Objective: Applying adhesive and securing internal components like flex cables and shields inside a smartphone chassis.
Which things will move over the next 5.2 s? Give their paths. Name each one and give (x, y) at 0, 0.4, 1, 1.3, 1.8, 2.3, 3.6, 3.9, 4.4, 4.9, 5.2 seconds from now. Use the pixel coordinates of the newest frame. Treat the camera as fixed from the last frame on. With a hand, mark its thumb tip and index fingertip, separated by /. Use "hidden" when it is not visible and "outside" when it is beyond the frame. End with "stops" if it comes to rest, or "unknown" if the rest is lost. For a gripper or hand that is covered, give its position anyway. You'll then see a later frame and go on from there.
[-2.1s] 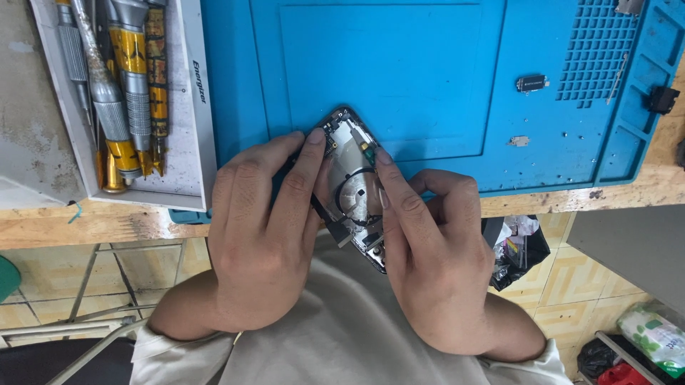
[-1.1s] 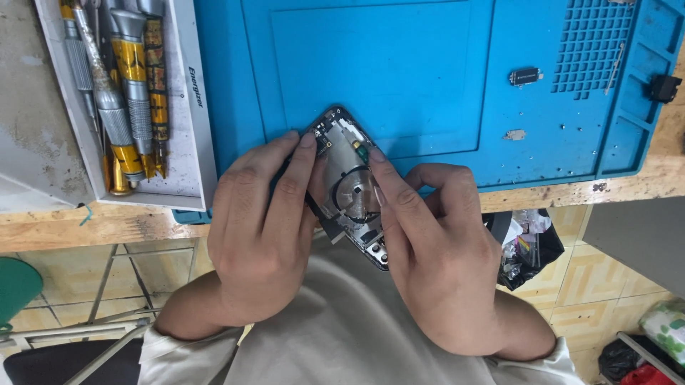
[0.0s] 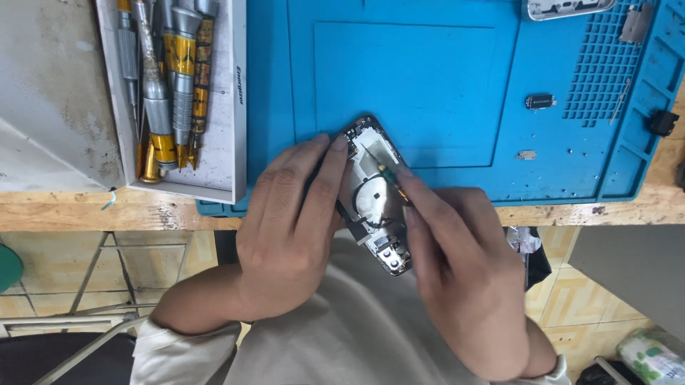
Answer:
open smartphone chassis: (370, 196) (373, 215) (360, 185) (347, 164) (339, 167) (339, 170) (352, 182) stops
orange and black handled blade tool: (404, 196) outside (533, 164) (490, 116) (478, 121) (479, 96) (479, 118) (477, 120) (487, 81) (489, 108) (494, 100)
black flex cable assembly: (349, 156) (348, 147) (347, 133) (338, 120) (331, 121) (333, 125) (342, 132) stops
left hand: (349, 162)/(344, 144) (344, 176)/(357, 150) (348, 156)/(343, 133) (335, 145)/(337, 126) (321, 149)/(332, 125) (327, 154)/(333, 129) (336, 152)/(339, 133) (331, 150)/(337, 132) (325, 154)/(336, 132) (344, 153)/(343, 131) (342, 153)/(341, 131)
right hand: (414, 212)/(403, 173) (631, 287)/(682, 284) (457, 113)/(450, 108) (402, 112)/(405, 100) (394, 121)/(392, 109) (385, 106)/(381, 109) (386, 129)/(382, 108) (385, 133)/(377, 112) (381, 106)/(407, 150) (387, 121)/(383, 108) (400, 117)/(394, 108)

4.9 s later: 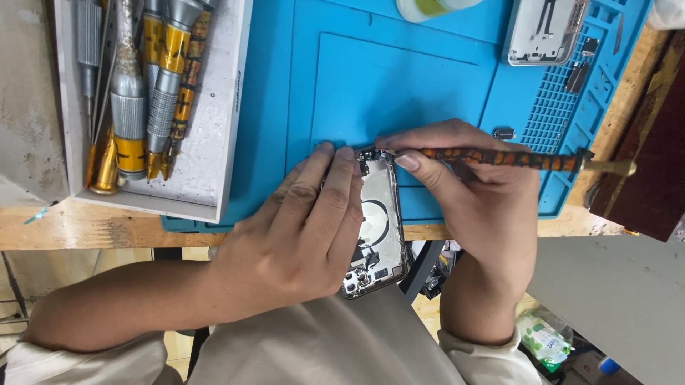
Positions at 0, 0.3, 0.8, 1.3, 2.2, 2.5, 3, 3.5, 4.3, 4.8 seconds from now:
open smartphone chassis: (371, 221) (368, 221) (368, 219) (369, 220) (359, 218) (357, 219) (363, 217) (361, 217) (391, 217) (390, 219)
orange and black handled blade tool: (498, 158) (506, 154) (496, 167) (496, 141) (492, 164) (484, 163) (487, 130) (486, 125) (500, 138) (502, 157)
black flex cable assembly: (363, 169) (359, 167) (360, 166) (362, 169) (348, 169) (346, 169) (350, 170) (356, 168) (380, 160) (378, 170)
left hand: (360, 188)/(357, 164) (358, 188)/(356, 164) (357, 183)/(355, 164) (360, 186)/(356, 166) (348, 183)/(339, 168) (347, 183)/(339, 172) (357, 184)/(335, 177) (360, 180)/(347, 163) (381, 176)/(387, 161) (380, 183)/(367, 177)
right hand: (399, 156)/(393, 142) (414, 155)/(407, 145) (402, 166)/(394, 148) (388, 144)/(389, 146) (402, 165)/(389, 151) (388, 164)/(382, 150) (380, 148)/(378, 142) (383, 142)/(383, 155) (393, 149)/(386, 143) (402, 160)/(396, 143)

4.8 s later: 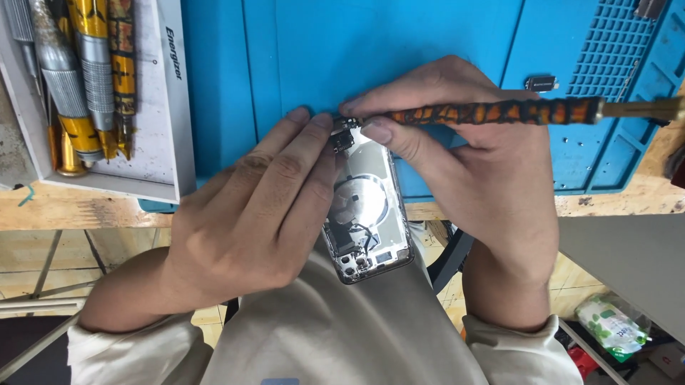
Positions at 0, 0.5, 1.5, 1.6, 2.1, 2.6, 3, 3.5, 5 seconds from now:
open smartphone chassis: (359, 200) (360, 201) (389, 216) (390, 217) (393, 232) (392, 232) (389, 234) (386, 234) (382, 226)
orange and black handled blade tool: (503, 112) (519, 114) (416, 340) (394, 330) (417, 231) (411, 205) (409, 201) (405, 202) (398, 195)
black flex cable assembly: (341, 140) (343, 142) (376, 168) (380, 171) (387, 185) hidden hidden hidden (374, 175)
left hand: (343, 157)/(331, 150) (342, 160)/(336, 152) (389, 169)/(369, 150) (376, 161)/(383, 146) (383, 182)/(383, 170) (379, 175)/(388, 159) (383, 176)/(386, 161) (376, 172)/(381, 164) (368, 171)/(378, 156)
right hand: (367, 126)/(358, 104) (385, 117)/(380, 106) (399, 310)/(381, 293) (377, 319)/(390, 308) (425, 253)/(425, 232) (429, 224)/(425, 194) (444, 217)/(422, 195) (444, 223)/(418, 202) (430, 203)/(418, 194)

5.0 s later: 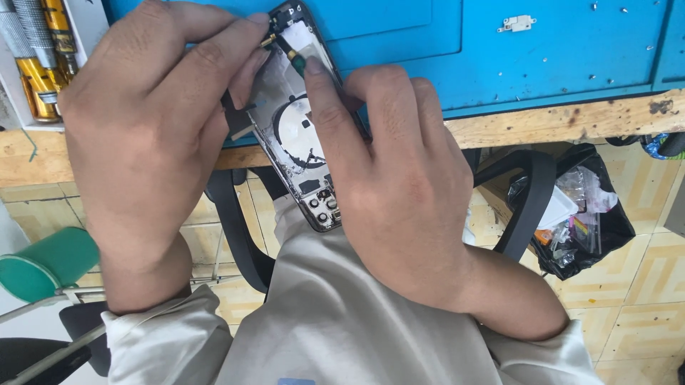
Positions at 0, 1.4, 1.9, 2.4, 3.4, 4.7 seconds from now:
open smartphone chassis: (300, 121) (310, 127) (311, 131) (317, 134) stops
orange and black handled blade tool: (303, 71) (257, 36) (265, 32) (268, 30) (276, 38) (278, 48)
black flex cable assembly: (264, 45) outside outside outside outside outside
left hand: (252, 37)/(258, 14) (175, 18)/outside outside outside (232, 1)/outside (227, 10)/outside
right hand: (362, 88)/(319, 57) (273, 77)/(267, 33) (288, 70)/(272, 25) (293, 70)/(280, 25) (302, 75)/(283, 25) (306, 87)/(287, 37)

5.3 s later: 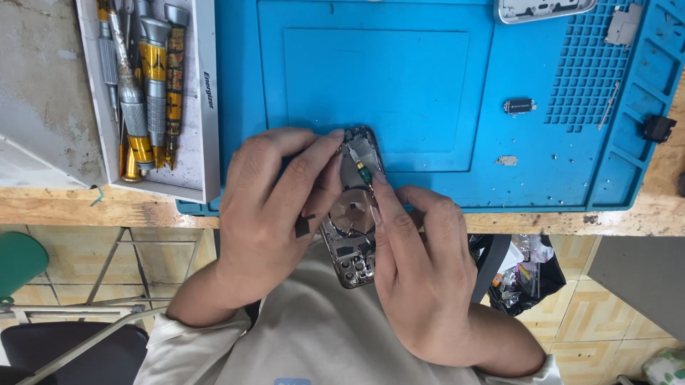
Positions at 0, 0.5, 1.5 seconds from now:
orange and black handled blade tool: (370, 187) (373, 199) (393, 232)
black flex cable assembly: (329, 164) (299, 167) (255, 301)
left hand: (331, 153)/(336, 133) (307, 169)/(303, 147) (264, 300)/(279, 264)
right hand: (386, 215)/(379, 181) (376, 221)/(379, 181) (372, 242)/(394, 230)

